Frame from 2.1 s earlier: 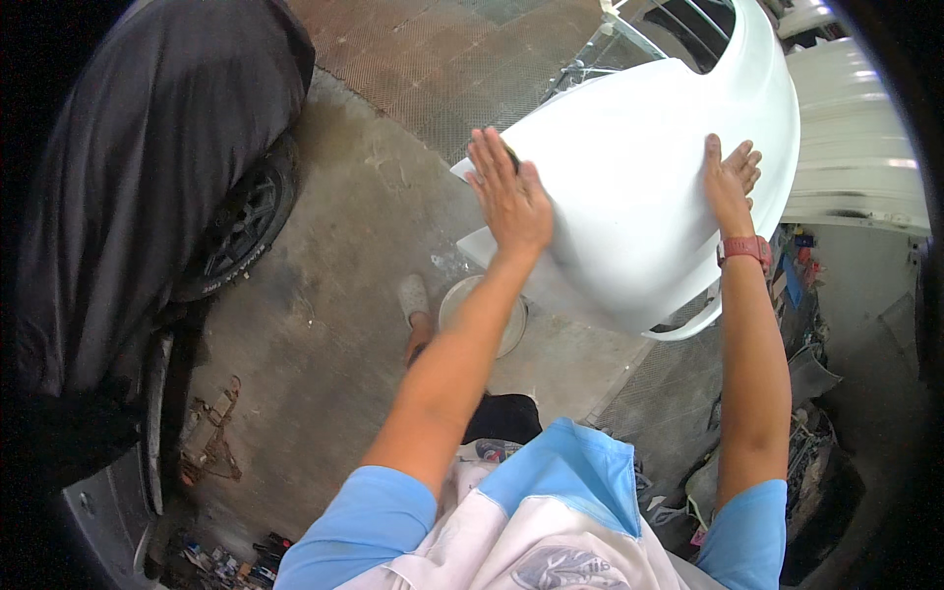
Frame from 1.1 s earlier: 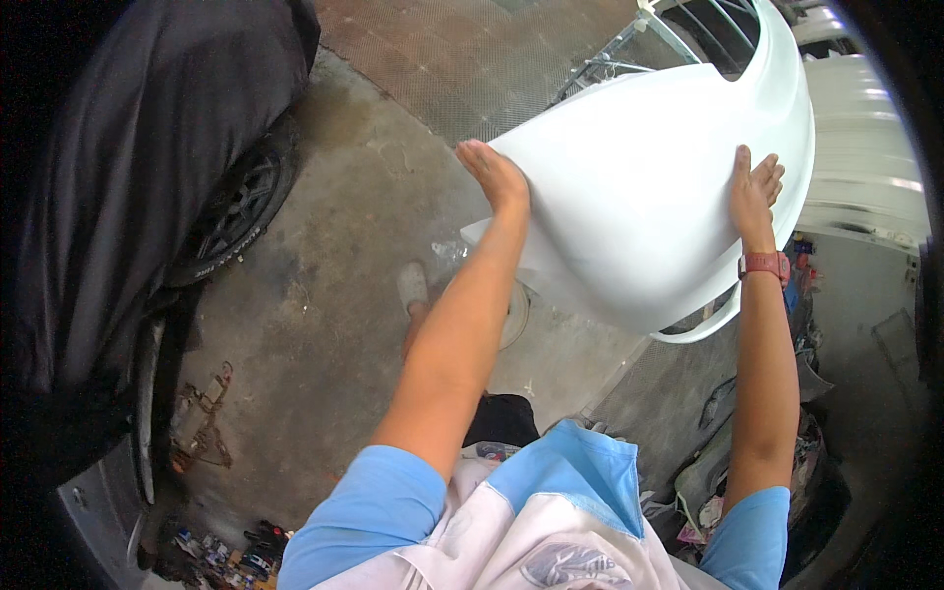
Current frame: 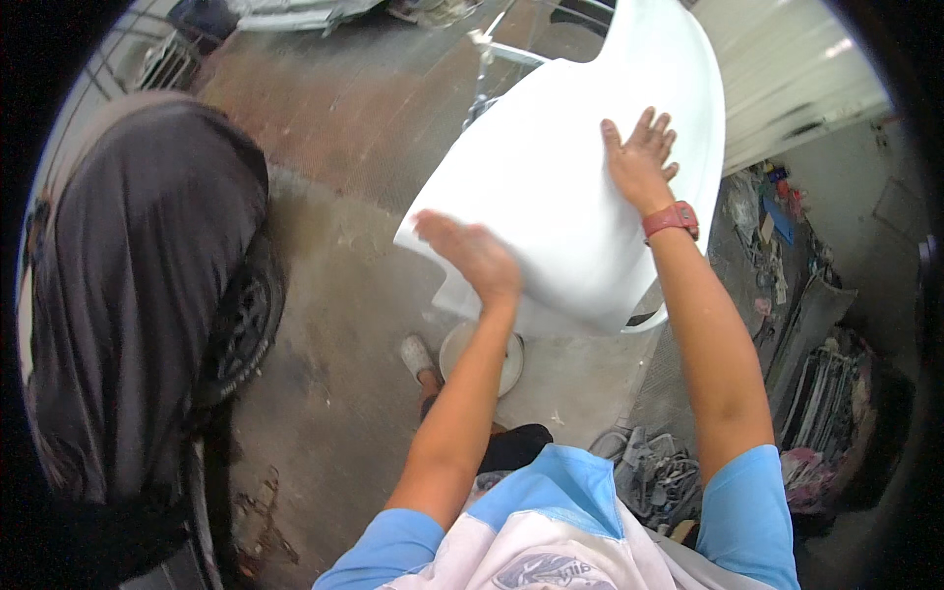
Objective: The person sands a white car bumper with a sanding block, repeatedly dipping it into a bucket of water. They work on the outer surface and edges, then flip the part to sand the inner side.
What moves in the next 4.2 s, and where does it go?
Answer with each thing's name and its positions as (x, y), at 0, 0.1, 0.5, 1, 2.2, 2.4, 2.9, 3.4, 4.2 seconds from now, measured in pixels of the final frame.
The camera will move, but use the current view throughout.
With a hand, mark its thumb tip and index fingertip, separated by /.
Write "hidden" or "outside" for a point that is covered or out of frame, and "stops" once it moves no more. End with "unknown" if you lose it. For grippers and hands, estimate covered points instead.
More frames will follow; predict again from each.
dark folded sandpaper pad: hidden (519, 157) (508, 194) (453, 188) (621, 113) (507, 268) (602, 258) (589, 332) (652, 150)
left hand: (492, 220)/(444, 210) (567, 206)/(530, 164) (534, 247)/(542, 195) (460, 254)/(479, 202) (517, 115)/(518, 126) (512, 116)/(512, 126) (494, 94)/(486, 95) (484, 88)/(475, 86) (512, 132)/(521, 137)
right hand: (601, 125)/(654, 114) (597, 126)/(649, 114) (595, 126)/(635, 117) (608, 161)/(648, 156) (597, 118)/(644, 114) (506, 242)/(559, 228) (599, 242)/(638, 244) (590, 317)/(585, 314) (632, 148)/(669, 157)

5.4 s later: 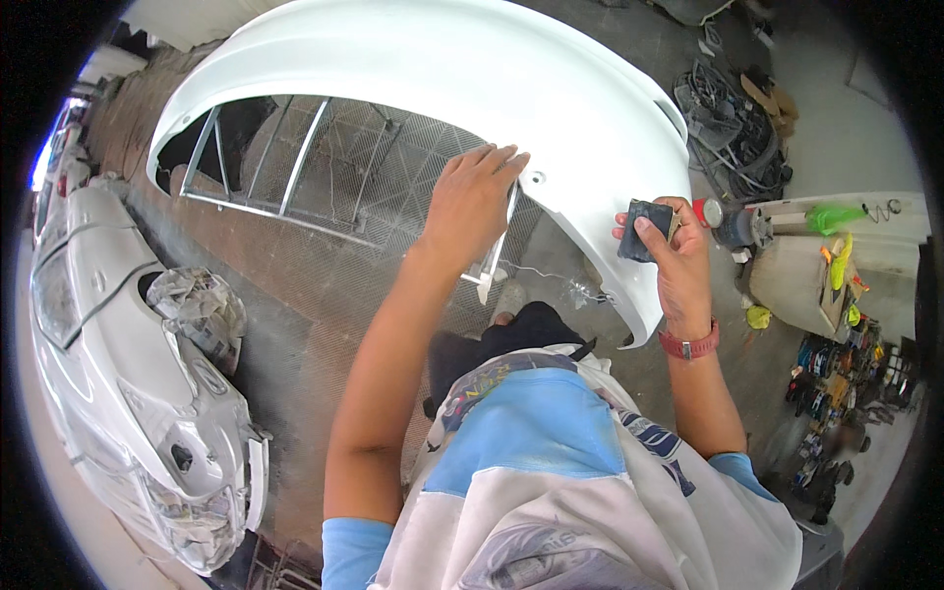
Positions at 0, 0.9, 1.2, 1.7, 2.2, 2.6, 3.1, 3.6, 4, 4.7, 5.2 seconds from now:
dark folded sandpaper pad: (646, 232) (582, 228) (582, 193) (577, 187) (582, 191) (584, 231) (509, 223) (561, 222) (563, 182) (576, 195) (585, 205)
left hand: (501, 186)/(526, 156) (519, 196)/(551, 183) (497, 187)/(538, 169) (503, 204)/(542, 175) (494, 204)/(535, 176) (482, 220)/(517, 188) (493, 221)/(493, 210) (507, 238)/(534, 214) (503, 205)/(530, 163) (509, 200)/(539, 160) (512, 201)/(542, 163)
right hand: (640, 219)/(639, 203) (576, 210)/(581, 208) (578, 187)/(585, 176) (573, 199)/(581, 189) (582, 196)/(594, 190) (581, 212)/(597, 192) (510, 226)/(513, 228) (555, 210)/(561, 214) (562, 188)/(573, 183) (567, 190)/(560, 178) (578, 190)/(591, 183)

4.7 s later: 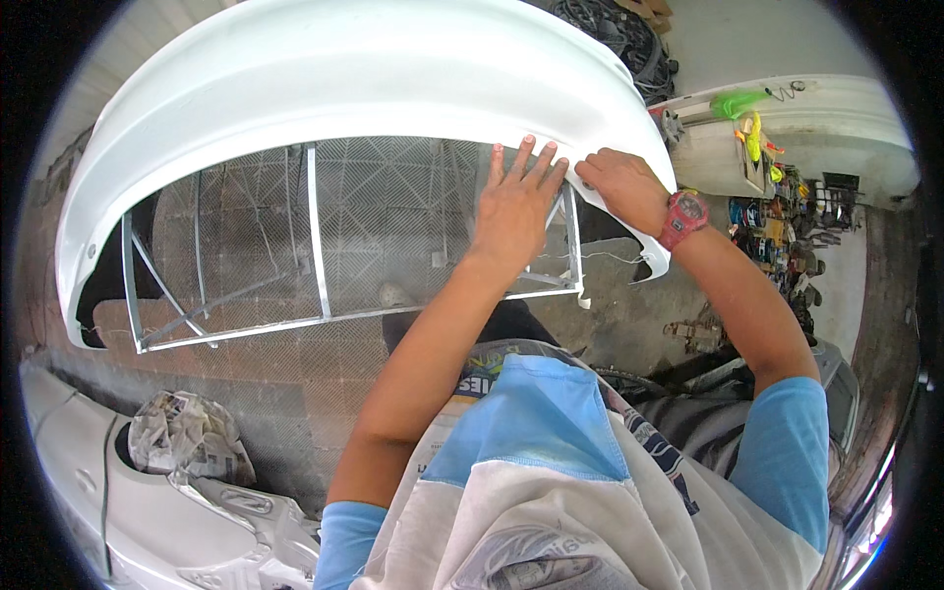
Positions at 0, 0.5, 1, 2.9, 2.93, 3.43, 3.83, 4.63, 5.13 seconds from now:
dark folded sandpaper pad: (603, 184) (611, 190) hidden (113, 300) (96, 306) (108, 235) (106, 237) (103, 241) (170, 257)
left hand: (540, 202)/(562, 158) (543, 202)/(564, 160) (561, 196)/(575, 159) (136, 280)/(131, 274) (107, 288)/(100, 285) (112, 246)/(106, 237) (107, 241)/(110, 236) (104, 250)/(99, 246) (96, 249)/(96, 245)
right hand: (591, 180)/(583, 171) (602, 178)/(609, 169) (607, 174)/(617, 171) (456, 252)/(442, 215) (456, 241)/(444, 205) (398, 146)/(407, 120) (399, 150)/(418, 124) (378, 153)/(413, 123) (340, 161)/(386, 130)

